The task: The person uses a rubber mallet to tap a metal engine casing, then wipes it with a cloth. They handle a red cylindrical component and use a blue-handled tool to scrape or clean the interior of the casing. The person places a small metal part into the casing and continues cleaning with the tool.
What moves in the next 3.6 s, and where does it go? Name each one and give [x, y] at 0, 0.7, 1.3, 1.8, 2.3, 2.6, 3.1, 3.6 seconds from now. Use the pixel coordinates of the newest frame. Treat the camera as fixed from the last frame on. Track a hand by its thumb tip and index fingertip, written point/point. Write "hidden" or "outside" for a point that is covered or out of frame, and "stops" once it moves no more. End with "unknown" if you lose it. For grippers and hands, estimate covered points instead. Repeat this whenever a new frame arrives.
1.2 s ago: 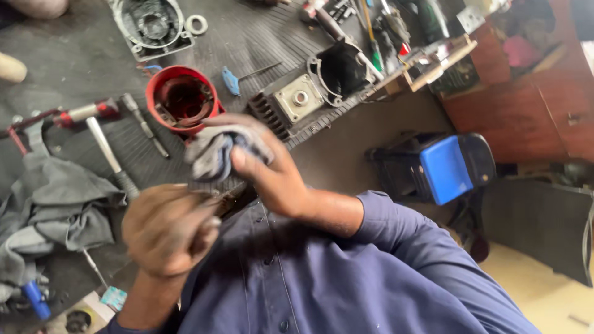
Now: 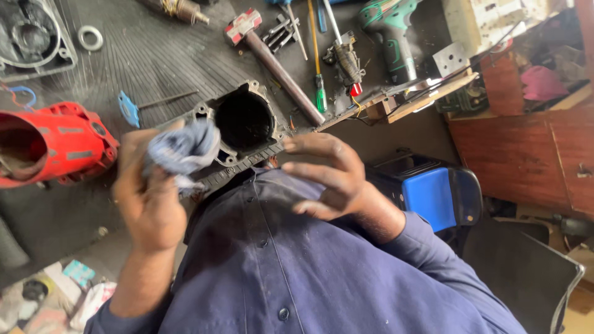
grey cloth rag: [184, 151] [333, 3] stops
green-handled screwdriver with yellow shaft: [317, 72] [317, 72] [317, 72] [317, 72] [317, 72] [317, 72] [320, 59] [332, 102]
metal engine casing: [223, 128] [223, 128] [223, 128] [212, 135] stops
left hand: [177, 168]/[190, 137] [207, 182]/[154, 123] [194, 177]/[175, 130] [206, 181]/[189, 121] [214, 181]/[203, 126] [186, 169]/[174, 126] [138, 204]/[130, 200] [155, 196]/[127, 182]
right hand: [284, 200]/[282, 159] [326, 105]/[312, 59] [248, 178]/[228, 103] [233, 175]/[203, 101] [236, 171]/[200, 98] [259, 153]/[249, 88] [310, 95]/[319, 71] [335, 129]/[331, 114]

